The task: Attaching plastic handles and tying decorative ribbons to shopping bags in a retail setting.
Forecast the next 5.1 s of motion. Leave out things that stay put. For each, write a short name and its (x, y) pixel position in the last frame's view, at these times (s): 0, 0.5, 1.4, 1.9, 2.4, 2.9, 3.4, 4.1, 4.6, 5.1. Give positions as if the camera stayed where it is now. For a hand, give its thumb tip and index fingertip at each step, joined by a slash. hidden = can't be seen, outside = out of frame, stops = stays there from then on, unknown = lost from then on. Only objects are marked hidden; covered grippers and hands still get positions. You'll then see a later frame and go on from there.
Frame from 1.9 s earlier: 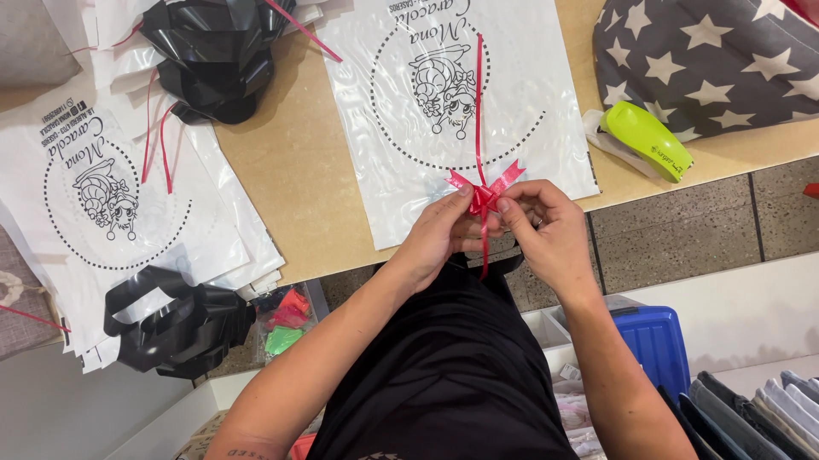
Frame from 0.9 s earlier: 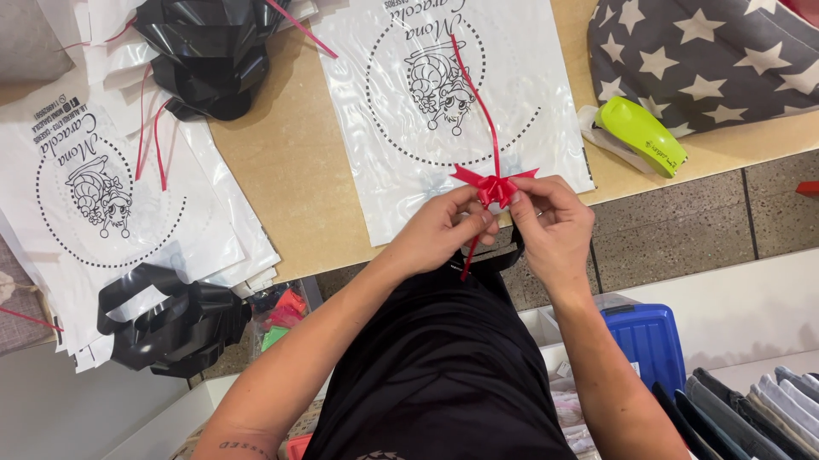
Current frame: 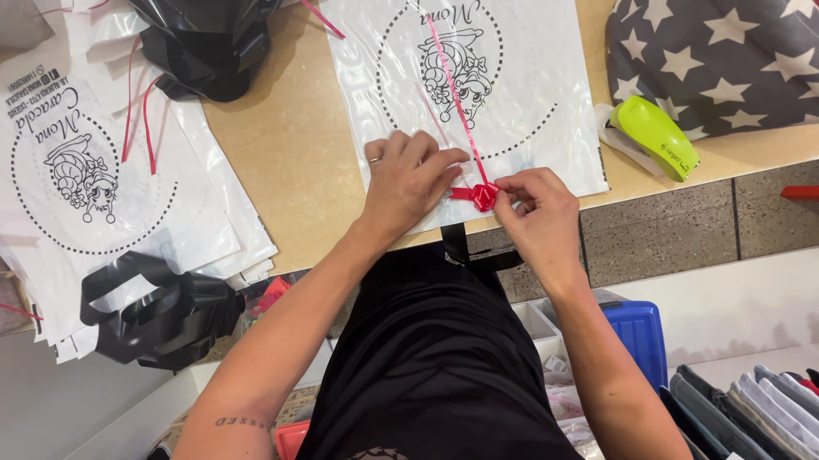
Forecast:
red ribbon bow: (485, 195) (490, 189) (491, 189) (492, 191) (491, 190) (487, 181) (483, 179) (464, 168) (462, 168) (484, 177)
lime green stapler: (653, 137) (653, 137) (653, 137) (653, 137) (645, 141) (527, 235) (523, 221) (536, 212) (523, 215) (518, 220)
white printed shopping bag with black handles: (466, 100) (466, 100) (466, 100) (466, 100) (466, 100) (466, 100) (449, 94) stops
left hand: (459, 167)/(460, 156) (482, 210)/(482, 193) (483, 212)/(485, 207) (488, 209)/(485, 205) (488, 202)/(488, 202) (486, 200)/(483, 194) (476, 196)/(476, 180) (460, 181)/(458, 155) (459, 182)/(457, 157) (475, 195)/(480, 163)
right hand: (499, 193)/(497, 183) (499, 192)/(499, 184) (504, 202)/(503, 198) (510, 215)/(516, 206) (628, 156)/(666, 118) (520, 248)/(531, 213) (512, 228)/(533, 198) (521, 223)/(539, 189) (510, 228)/(525, 196) (507, 227)/(521, 199)

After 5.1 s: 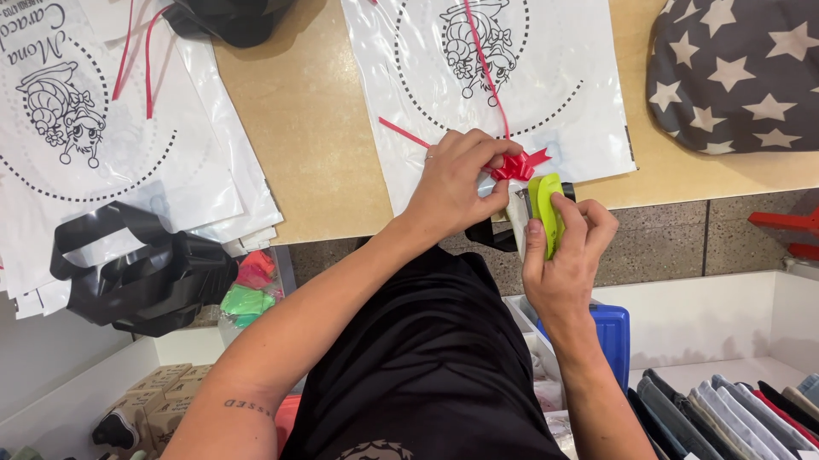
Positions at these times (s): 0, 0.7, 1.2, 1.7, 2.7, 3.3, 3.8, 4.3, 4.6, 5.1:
red ribbon bow: (516, 166) (507, 170) (512, 165) (512, 177) (502, 164) (508, 119) (505, 120) (534, 114) (540, 114) (521, 154)
lime green stapler: (544, 215) (539, 202) (544, 201) (536, 197) (529, 205) (527, 205) (534, 214) stops
left hand: (502, 184)/(515, 152) (507, 185)/(515, 154) (506, 180)/(517, 155) (511, 184)/(523, 165) (498, 175)/(512, 148) (491, 142)/(480, 113) (516, 127)/(510, 111) (541, 155)/(531, 91) (520, 141)/(526, 97) (503, 120)/(511, 120)
right hand: (534, 221)/(554, 193) (527, 211)/(553, 174) (535, 211)/(559, 172) (527, 209)/(546, 173) (511, 216)/(541, 174) (511, 218)/(540, 176) (540, 143)/(546, 109) (514, 119)/(526, 102) (507, 124)/(527, 110) (540, 207)/(582, 146)

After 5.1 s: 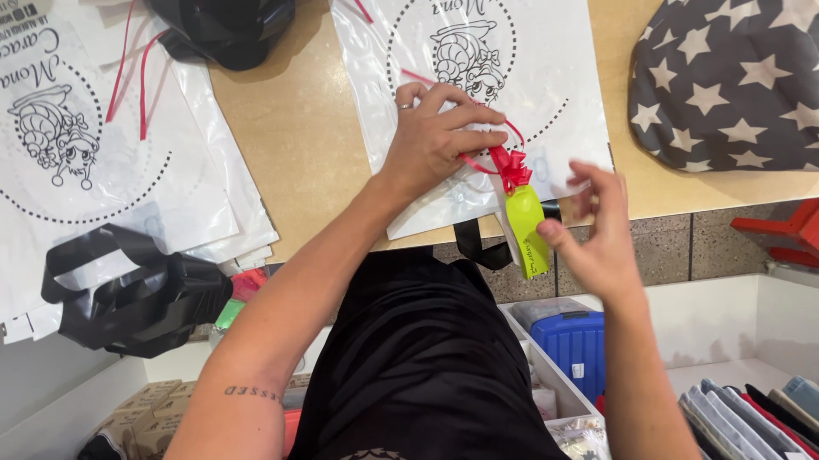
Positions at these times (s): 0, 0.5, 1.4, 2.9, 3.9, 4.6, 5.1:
red ribbon bow: (513, 170) (509, 169) (506, 167) (501, 178) (495, 177) (491, 181) (489, 182)
lime green stapler: (526, 230) (522, 224) (527, 220) (519, 220) (508, 219) stops
left hand: (496, 137)/(504, 138) (481, 132)/(497, 140) (497, 177)/(509, 159) (496, 181)/(495, 181) (491, 188)/(488, 188) (474, 193)/(482, 170) (475, 194)/(482, 174)
right hand: (533, 222)/(572, 163) (513, 239)/(535, 201) (519, 234)/(539, 194) (512, 237)/(533, 194) (494, 235)/(517, 193) stops

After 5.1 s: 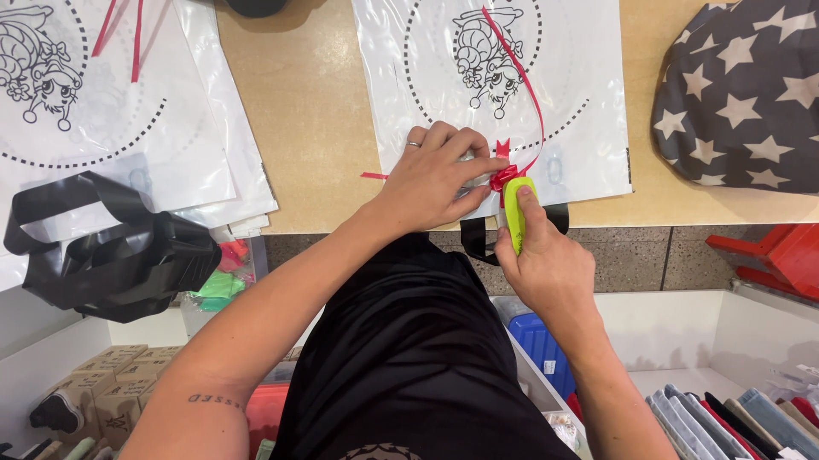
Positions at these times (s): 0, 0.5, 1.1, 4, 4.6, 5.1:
red ribbon bow: (504, 176) (505, 176) (501, 183) hidden outside outside
lime green stapler: (516, 212) (514, 214) (590, 260) (655, 187) stops
white printed shopping bag with black handles: (494, 82) (494, 82) (488, 78) outside outside outside
left hand: (488, 188)/(498, 167) (489, 191)/(495, 169) (477, 189)/(493, 166) (136, 234)/(168, 224) (174, 236)/(200, 227) (158, 223)/(179, 203)
right hand: (504, 234)/(525, 190) (504, 241)/(521, 197) (579, 279)/(610, 234) outside outside outside

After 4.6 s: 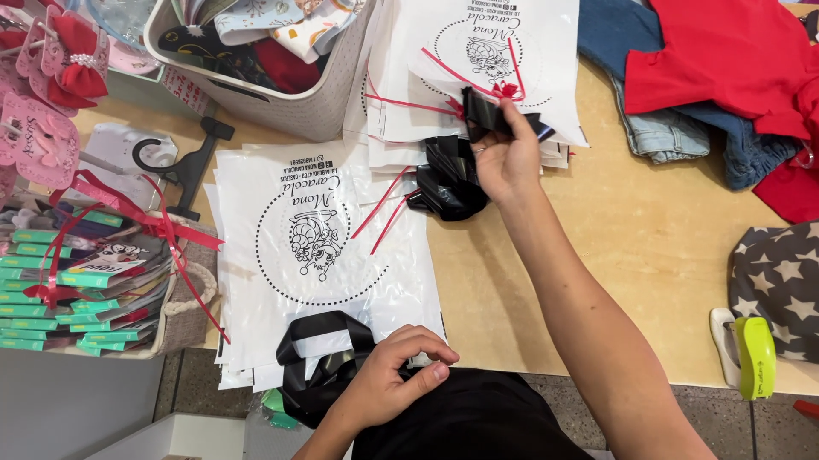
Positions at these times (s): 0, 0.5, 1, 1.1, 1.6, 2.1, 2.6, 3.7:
white printed shopping bag with black handles: (320, 245) (320, 245) (320, 245) (320, 245) (320, 245) (319, 251) (339, 330) (587, 315)
left hand: (447, 367)/(454, 362) (421, 355)/(427, 342) (348, 310)/(349, 297) (356, 309)/(357, 296) (379, 360)/(370, 325) (323, 350)/(328, 339) (239, 383)/(252, 344) (710, 389)/(706, 377)
right hand: (504, 101)/(500, 103) (512, 153)/(505, 153) (564, 160)/(572, 154) (570, 140)/(588, 130) (563, 141)/(593, 122) (487, 283)/(489, 262) (448, 351)/(437, 334) (669, 419)/(657, 358)

